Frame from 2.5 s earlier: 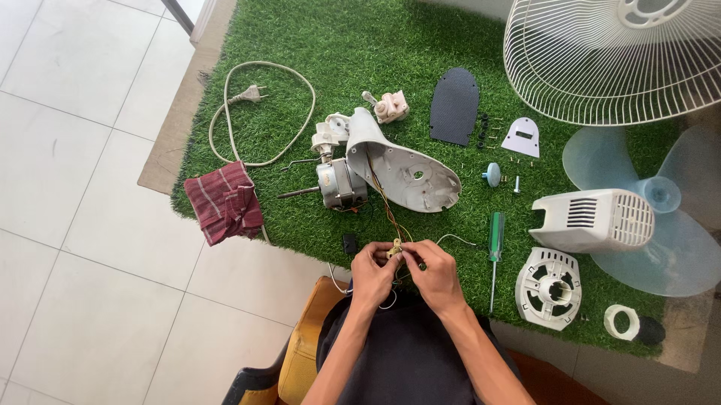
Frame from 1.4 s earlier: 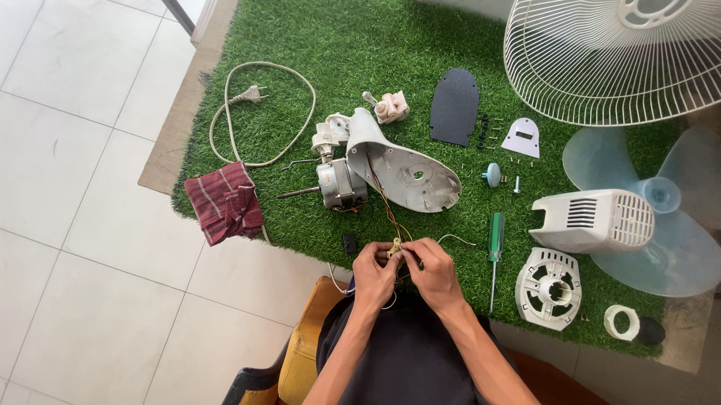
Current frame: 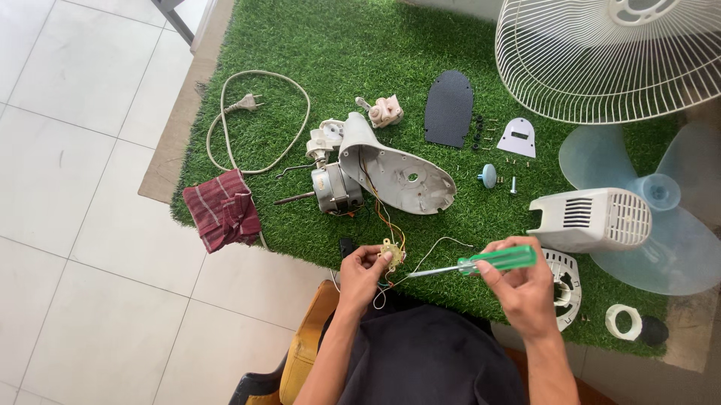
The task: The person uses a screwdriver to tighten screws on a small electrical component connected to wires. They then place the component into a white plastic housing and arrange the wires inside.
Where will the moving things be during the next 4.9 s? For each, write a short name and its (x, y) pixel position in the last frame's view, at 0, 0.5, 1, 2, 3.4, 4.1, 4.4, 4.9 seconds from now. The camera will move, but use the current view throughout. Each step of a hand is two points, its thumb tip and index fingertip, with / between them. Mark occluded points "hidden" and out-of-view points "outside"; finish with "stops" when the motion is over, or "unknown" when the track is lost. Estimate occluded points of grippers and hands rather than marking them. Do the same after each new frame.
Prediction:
green-handled screwdriver: (473, 264) (471, 274) (474, 277) (450, 273) (480, 268) (446, 308) stops
right hand: (483, 267)/(497, 251) (480, 280)/(485, 264) (485, 282)/(489, 266) (448, 285)/(462, 270) (489, 280)/(499, 269) (449, 326)/(452, 317) stops

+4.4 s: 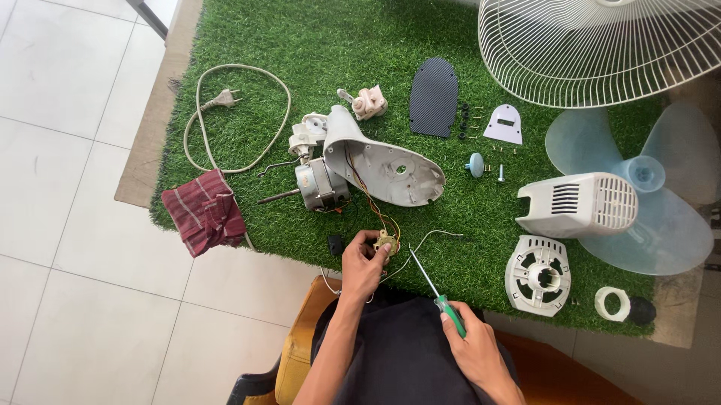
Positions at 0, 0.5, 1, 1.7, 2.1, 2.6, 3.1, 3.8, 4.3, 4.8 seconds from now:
green-handled screwdriver: (440, 300) (441, 297) (439, 297) (448, 303) (455, 306) (457, 305) (454, 303) (454, 300) (452, 297) (450, 295)
right hand: (443, 316)/(446, 307) (444, 313)/(446, 307) (443, 315)/(445, 308) (454, 321)/(458, 318) (459, 323)/(460, 322) (463, 322)/(464, 319) (459, 321)/(459, 319) (459, 318)/(461, 310) (457, 315)/(459, 309) (455, 312)/(458, 304)

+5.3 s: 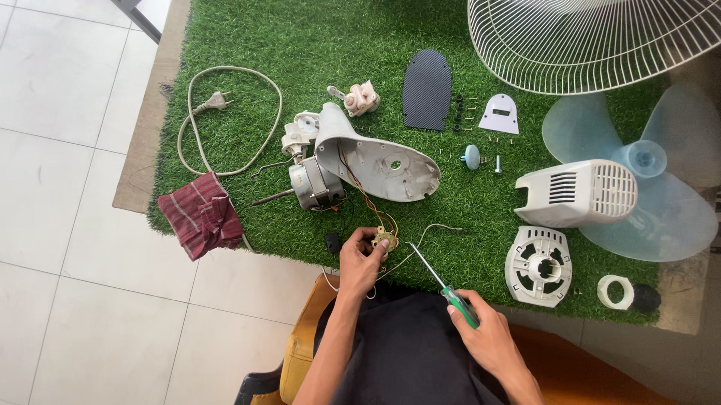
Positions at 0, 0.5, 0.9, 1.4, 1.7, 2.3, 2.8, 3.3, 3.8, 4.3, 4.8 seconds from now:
green-handled screwdriver: (445, 289) (443, 289) (441, 288) (447, 289) (449, 290) (426, 285) (427, 279) stops
right hand: (451, 309)/(455, 297) (449, 308)/(452, 295) (447, 307)/(450, 295) (452, 308)/(454, 295) (456, 310)/(458, 295) (433, 304)/(435, 288) (434, 298)/(436, 285) stops

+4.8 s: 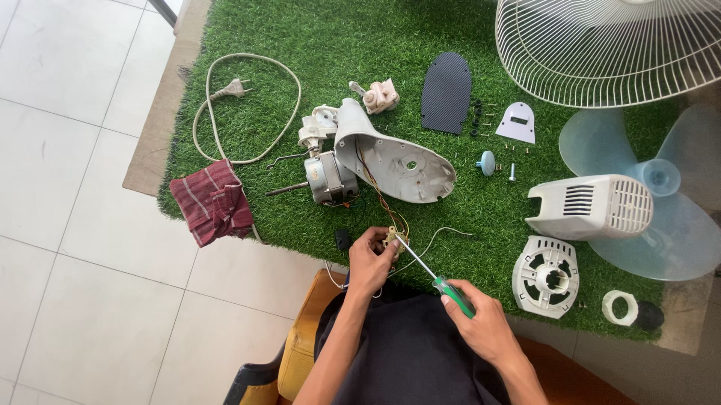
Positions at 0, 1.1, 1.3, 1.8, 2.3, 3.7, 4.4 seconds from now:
green-handled screwdriver: (437, 280) (437, 280) (437, 278) (444, 282) (443, 256) (417, 237) (414, 243)
right hand: (444, 298)/(445, 287) (443, 299)/(443, 287) (444, 298)/(445, 286) (440, 304)/(429, 288) (425, 262)/(429, 256) (395, 241)/(402, 235) (401, 244)/(402, 234)

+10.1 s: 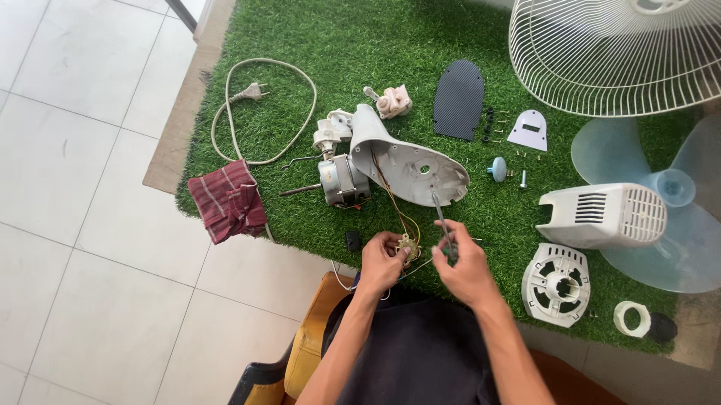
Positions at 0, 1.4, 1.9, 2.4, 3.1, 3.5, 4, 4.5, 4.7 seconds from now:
green-handled screwdriver: (447, 241) (457, 272) (476, 262) (457, 234) (446, 260) (459, 257) (446, 253) (440, 246) (439, 247)
right hand: (431, 248)/(436, 221) (459, 282)/(433, 253) (453, 250)/(432, 243) (449, 245)/(451, 242) (427, 265)/(432, 263) (440, 257)/(439, 252) (425, 247)/(421, 243) (415, 243)/(416, 241) (414, 245)/(414, 242)

